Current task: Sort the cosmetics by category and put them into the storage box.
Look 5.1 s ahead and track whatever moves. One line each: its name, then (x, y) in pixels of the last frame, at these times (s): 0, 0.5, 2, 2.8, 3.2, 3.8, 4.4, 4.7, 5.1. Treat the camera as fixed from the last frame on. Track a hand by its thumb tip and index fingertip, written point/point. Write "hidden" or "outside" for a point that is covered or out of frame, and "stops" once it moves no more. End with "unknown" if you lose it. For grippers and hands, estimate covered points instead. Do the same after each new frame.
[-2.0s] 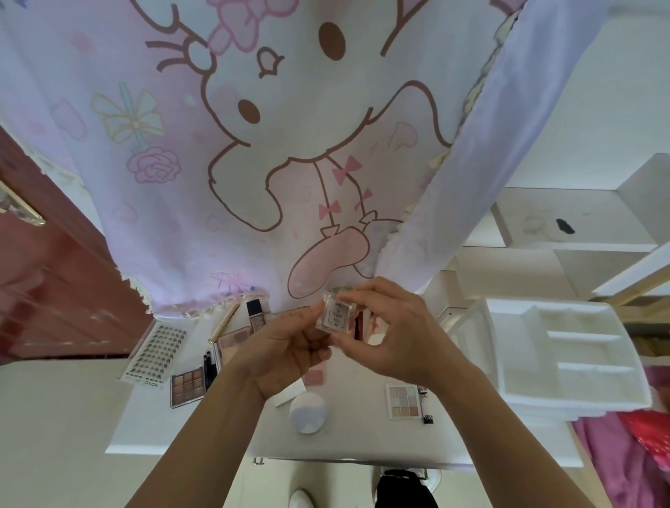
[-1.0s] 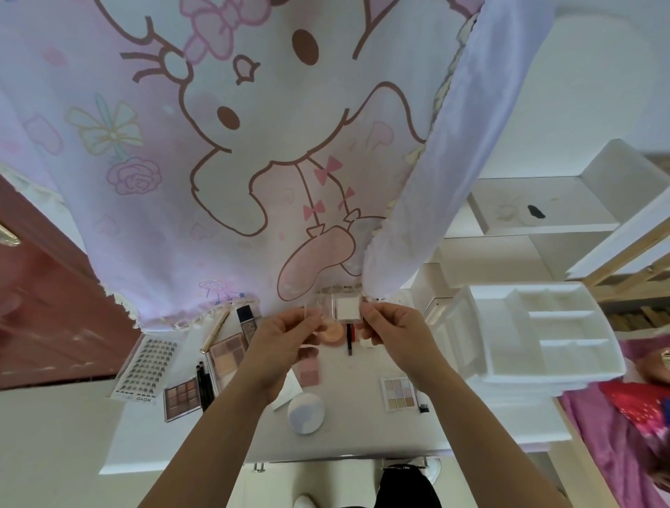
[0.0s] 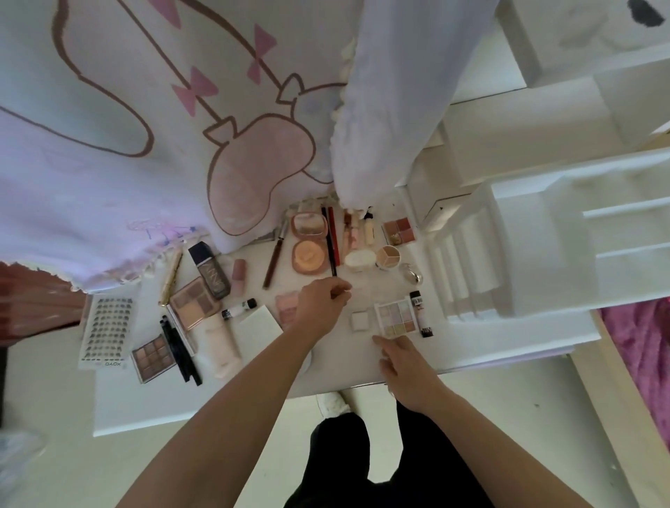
round loose powder jar: (306, 362) (306, 362) (298, 330) (245, 333) (248, 357) (256, 360) (262, 357) (252, 359) (247, 366)
round translucent powder jar lid: (306, 362) (306, 362) (295, 330) (246, 329) (252, 356) (262, 359) (269, 356) (260, 358) (254, 365)
left hand: (346, 293)/(349, 288) (252, 335)/(255, 340) (297, 360)/(287, 303) (221, 316)/(241, 311) (235, 335)/(238, 351) (222, 328)/(281, 339) (231, 326)/(300, 335) (222, 329)/(293, 337) (212, 329)/(273, 344)
right hand: (382, 359)/(376, 338) (325, 366)/(323, 328) (290, 316)/(294, 338) (291, 322)/(302, 306) (239, 393)/(264, 309) (239, 397)/(262, 323) (235, 390)/(273, 325) (219, 395)/(262, 328) (231, 398)/(250, 323)

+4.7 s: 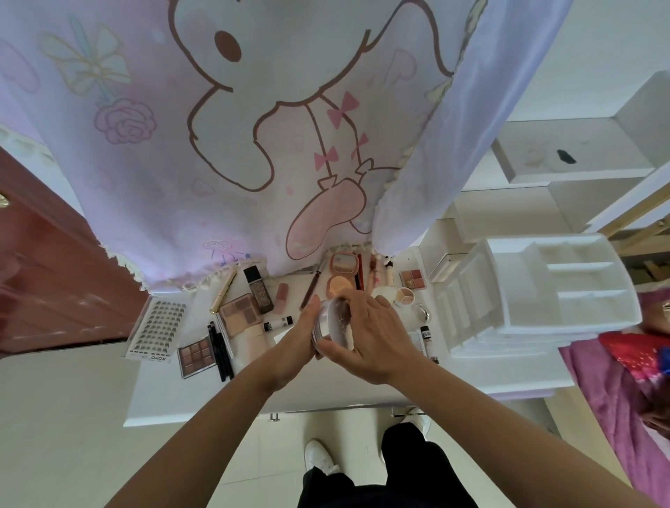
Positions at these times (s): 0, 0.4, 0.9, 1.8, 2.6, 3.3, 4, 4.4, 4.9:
round loose powder jar: (329, 326) (325, 330) (326, 325) (332, 327) (317, 319) (326, 322) (349, 330) (352, 324) (352, 324)
round translucent powder jar lid: (336, 324) (333, 328) (334, 324) (338, 323) (343, 324) (401, 313) (386, 377) (364, 378) (353, 363)
left hand: (324, 293)/(357, 316) (314, 295)/(354, 309) (311, 292)/(355, 300) (319, 300)/(340, 300) (302, 293)/(332, 300) (310, 313)/(327, 313) (335, 328)/(342, 333) (324, 323)/(332, 332) (288, 379)/(289, 354)
right hand: (317, 335)/(337, 306) (317, 346)/(329, 302) (332, 364)/(331, 286) (333, 340)/(339, 303) (351, 350)/(344, 302) (387, 331)/(409, 279) (383, 391)/(389, 343) (362, 394)/(372, 348) (348, 386)/(359, 360)

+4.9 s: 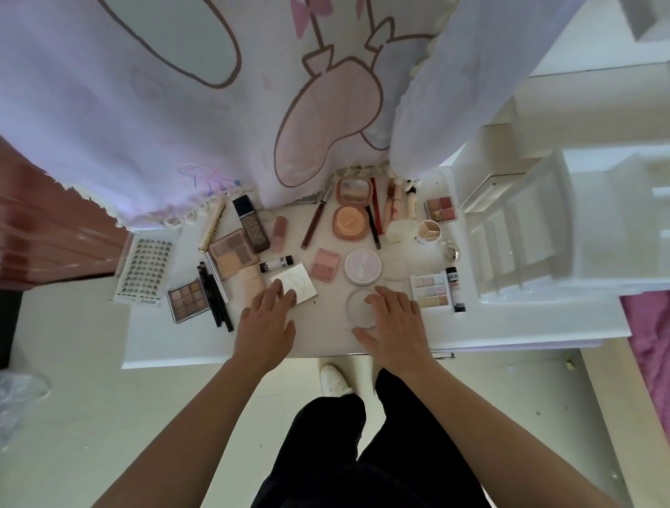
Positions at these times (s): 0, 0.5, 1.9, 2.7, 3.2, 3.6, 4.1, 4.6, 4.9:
round loose powder jar: (362, 266) (356, 265) (359, 285) stops
pink two-tone blush compact: (326, 265) (326, 265) (327, 249) (245, 253) (147, 247) (206, 238) (304, 254) (316, 247) (293, 239)
left hand: (289, 326)/(290, 299) (293, 316)/(288, 306) (285, 309)/(278, 294) (255, 252)/(268, 257) (181, 241)/(229, 242) (241, 240)/(261, 243) (316, 270)/(319, 272) (315, 267)/(325, 273) (280, 273)/(281, 268)
right hand: (357, 336)/(370, 307) (347, 282)/(367, 239) (325, 268)/(327, 251) (263, 283)/(269, 234) (240, 197)/(230, 201) (282, 171)/(274, 188) (329, 225)/(325, 231) (344, 238)/(337, 227) (347, 240)/(342, 228)

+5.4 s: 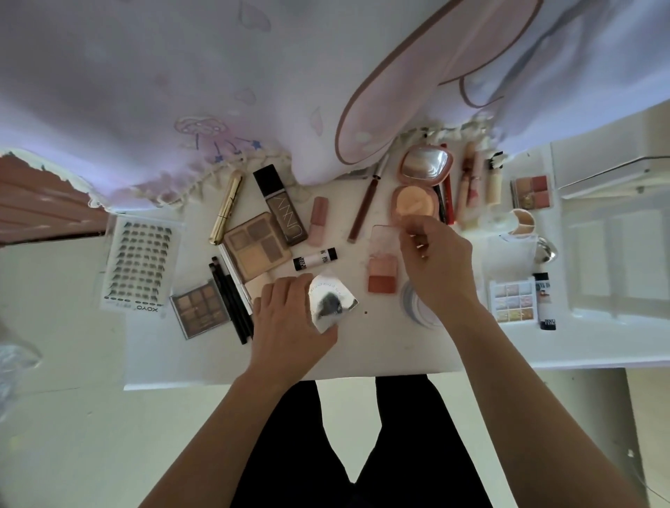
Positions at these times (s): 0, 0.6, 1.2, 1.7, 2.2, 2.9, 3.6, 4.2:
square mirrored silver powder compact: (329, 302) (317, 283) (330, 291) (309, 282) (304, 302) (319, 316) (325, 299) (334, 289)
left hand: (334, 326)/(309, 282) (313, 287)/(307, 268) (326, 291)/(318, 263) (289, 267)/(312, 258) (259, 242)/(339, 276) (290, 249)/(358, 283) (298, 240)/(367, 279) (326, 257)/(353, 298)
right hand: (409, 232)/(404, 217) (339, 296)/(332, 281) (346, 312)/(339, 283) (355, 287)/(345, 275) (326, 331)/(326, 255) (330, 324)/(315, 288) (325, 331)/(319, 272) (345, 301)/(319, 265)

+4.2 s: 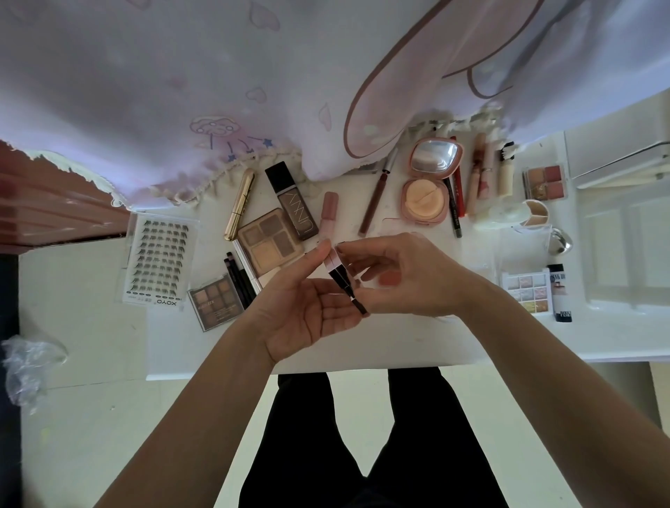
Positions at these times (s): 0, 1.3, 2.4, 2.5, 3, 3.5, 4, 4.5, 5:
square mirrored silver powder compact: (344, 280) (344, 268) (368, 277) (366, 274) (358, 259) (350, 268) stops
left hand: (336, 248)/(364, 289) (359, 303)/(340, 237) (375, 308)/(364, 241) (372, 305)/(365, 238) (338, 232)/(352, 273) (354, 263)/(368, 268) (363, 270)/(370, 272) (364, 266)/(372, 267) (358, 267)/(363, 257)
right hand: (356, 291)/(330, 257) (362, 262)/(357, 251) (377, 282)/(359, 263) (371, 276)/(354, 260) (365, 298)/(358, 230) (349, 307)/(339, 240) (353, 303)/(340, 231) (365, 306)/(341, 234) (364, 296)/(353, 230)

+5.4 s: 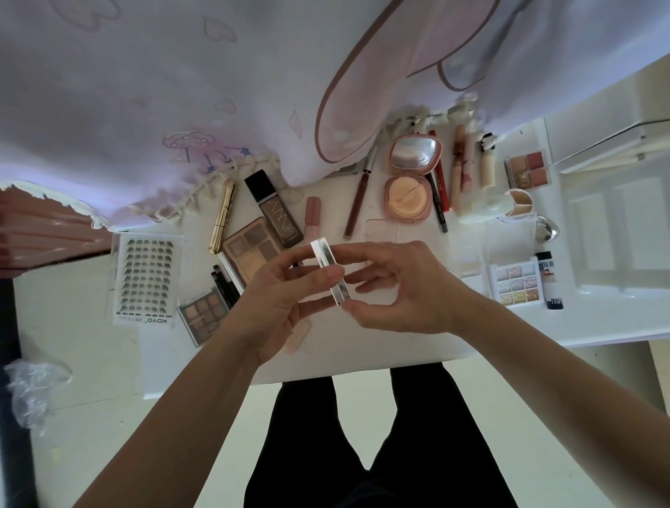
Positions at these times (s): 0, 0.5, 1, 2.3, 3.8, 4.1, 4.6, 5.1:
square mirrored silver powder compact: (331, 271) (341, 273) (344, 267) (340, 291) (372, 265) (389, 264) (376, 274) (360, 291)
left hand: (339, 275)/(334, 252) (342, 278)/(344, 253) (344, 278)/(346, 255) (334, 283)/(352, 288) (315, 268)/(309, 251) (317, 261)/(317, 250) (342, 288)/(345, 284) (307, 291)/(329, 286)
right hand: (344, 301)/(329, 244) (352, 308)/(328, 232) (358, 300)/(332, 226) (342, 320)/(330, 255) (413, 256)/(406, 237) (432, 255)/(426, 239) (408, 258)/(409, 254) (392, 288)/(387, 265)

